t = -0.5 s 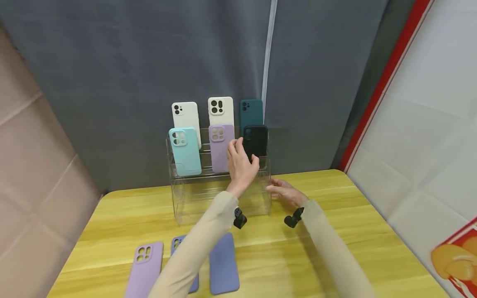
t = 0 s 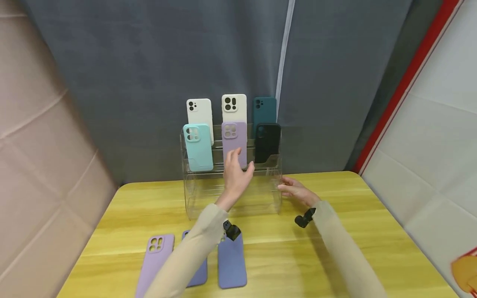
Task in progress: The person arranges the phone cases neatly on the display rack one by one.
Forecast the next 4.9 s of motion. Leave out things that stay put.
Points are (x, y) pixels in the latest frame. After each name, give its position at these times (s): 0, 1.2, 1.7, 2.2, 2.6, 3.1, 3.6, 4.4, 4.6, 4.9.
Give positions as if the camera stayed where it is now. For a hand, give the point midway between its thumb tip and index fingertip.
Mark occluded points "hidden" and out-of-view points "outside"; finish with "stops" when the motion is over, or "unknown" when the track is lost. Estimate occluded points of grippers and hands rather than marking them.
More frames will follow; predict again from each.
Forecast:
lilac phone case: (154, 265) (154, 265) (154, 265) (154, 272) (152, 273) (155, 255) (170, 226) (199, 168) (201, 161) (201, 159)
left hand: (246, 156) (189, 212) (166, 234) (155, 249) (154, 256) (154, 235) (169, 207) (195, 151) (197, 146) (198, 145)

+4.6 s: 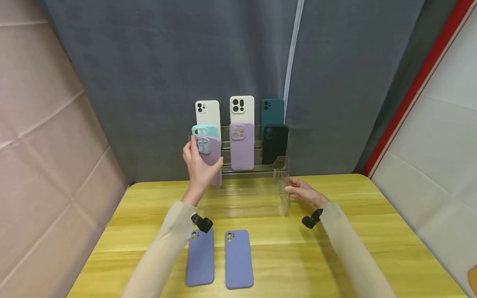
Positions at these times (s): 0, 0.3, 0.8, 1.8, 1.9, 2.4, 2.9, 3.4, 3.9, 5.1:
lilac phone case: (209, 161) (209, 159) (212, 163) (213, 167) (212, 168) (210, 169) stops
periwinkle blue phone case: (200, 258) (200, 258) (200, 258) (200, 258) (200, 258) (200, 258) (200, 258) (200, 258) (200, 257) (200, 246)
left hand: (205, 147) (206, 146) (210, 150) (209, 156) (208, 157) (206, 159) (196, 185) (195, 219) (198, 237) (201, 230)

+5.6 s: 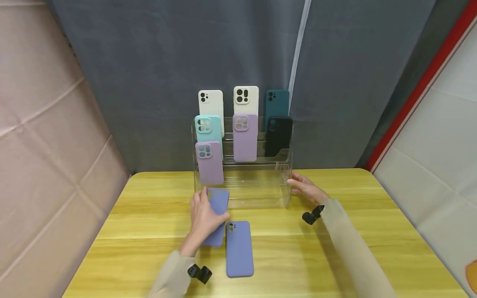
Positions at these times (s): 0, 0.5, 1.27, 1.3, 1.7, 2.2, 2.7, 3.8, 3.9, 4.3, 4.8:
periwinkle blue phone case: (216, 218) (231, 186) (242, 157) (242, 157) (243, 158) (244, 160) stops
left hand: (214, 201) (228, 168) (239, 144) (239, 144) (241, 145) (241, 148) (243, 153) (232, 195) (231, 200) (233, 218) (240, 230)

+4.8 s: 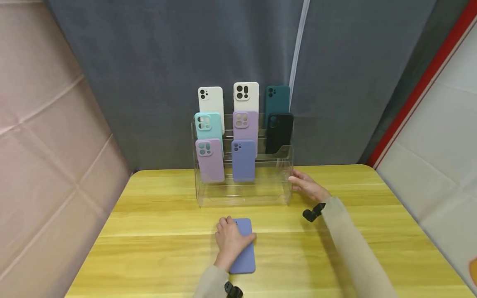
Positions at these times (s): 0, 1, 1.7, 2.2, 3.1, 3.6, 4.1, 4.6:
periwinkle blue phone case: (242, 247) (242, 243) (263, 191) (272, 159) (276, 148) (278, 153) (279, 155) (278, 157)
left hand: (241, 228) (245, 234) (265, 178) (274, 146) (276, 137) (279, 143) (279, 146) (277, 148)

